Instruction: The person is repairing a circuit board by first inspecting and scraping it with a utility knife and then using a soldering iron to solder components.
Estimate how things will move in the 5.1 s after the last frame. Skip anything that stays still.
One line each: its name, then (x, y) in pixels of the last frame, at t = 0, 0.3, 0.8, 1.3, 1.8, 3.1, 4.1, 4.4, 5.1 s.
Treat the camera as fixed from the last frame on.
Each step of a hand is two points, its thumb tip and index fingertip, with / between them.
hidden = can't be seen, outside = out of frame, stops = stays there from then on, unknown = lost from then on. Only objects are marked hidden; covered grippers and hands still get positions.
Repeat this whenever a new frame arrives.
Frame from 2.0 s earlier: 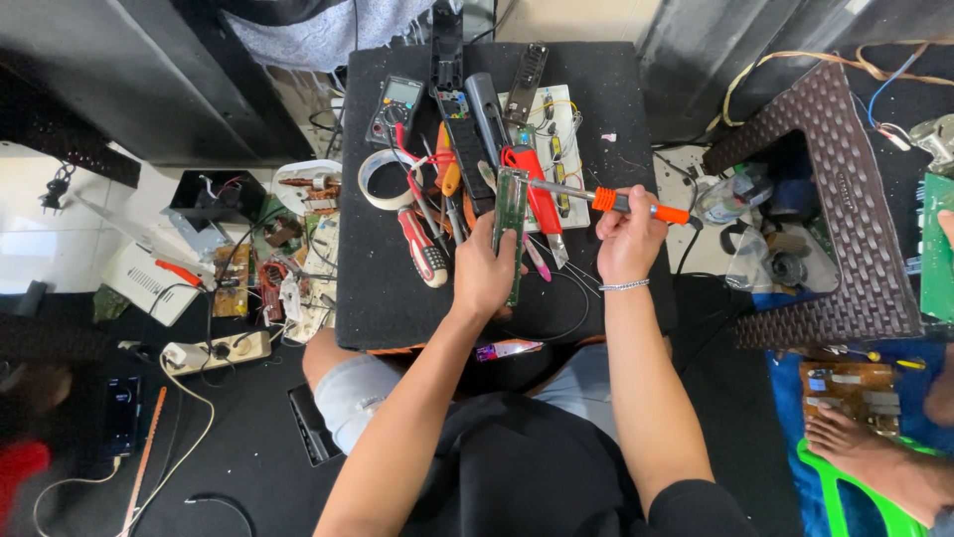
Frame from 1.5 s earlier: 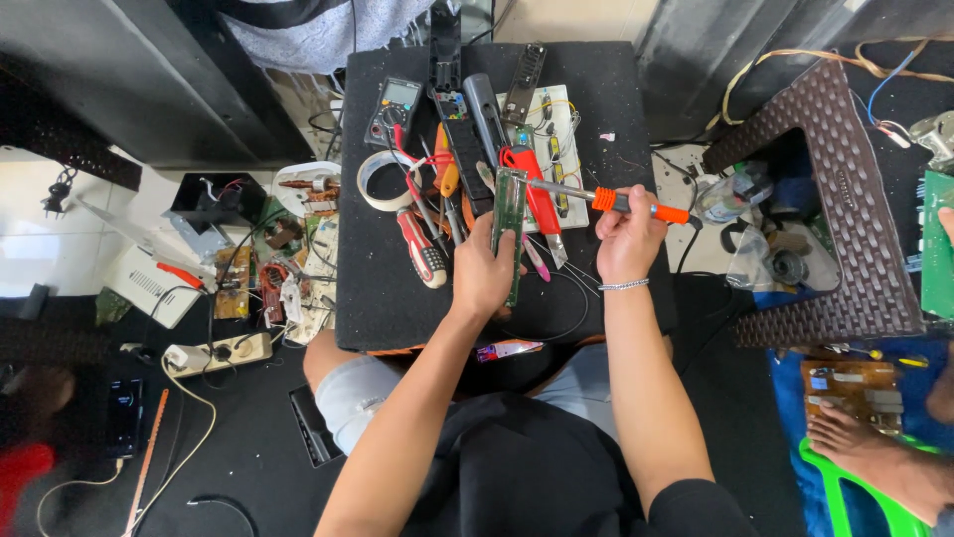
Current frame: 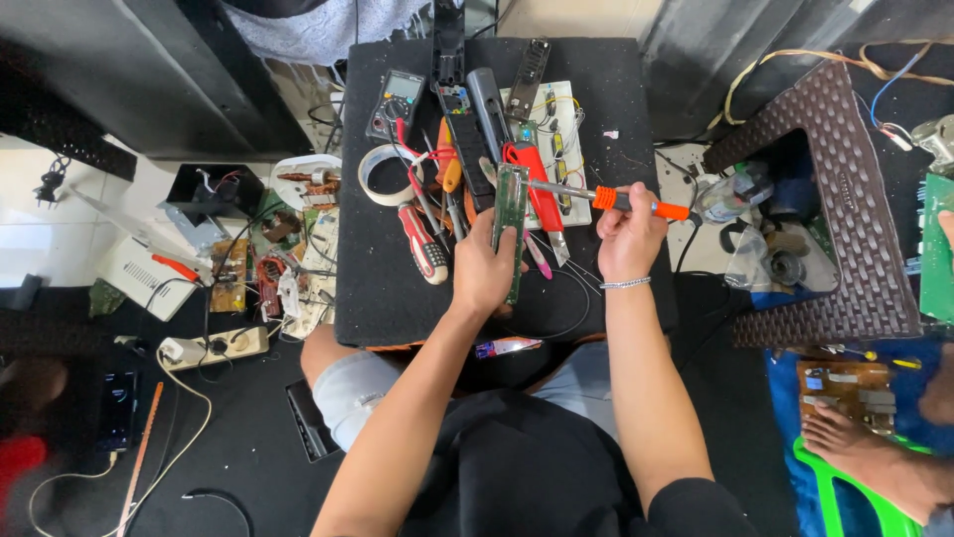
orange-handled soldering iron: (608, 198) (607, 200) (607, 200) (607, 195) (607, 195) (610, 197) (735, 201) (626, 208) (604, 208)
right hand: (635, 184)/(616, 193) (634, 185)/(616, 195) (635, 186)/(617, 196) (635, 183)/(615, 192) (637, 183)/(617, 193) (641, 185)/(619, 193) (773, 206)/(753, 198) (654, 213)/(642, 201) (633, 208)/(617, 200)

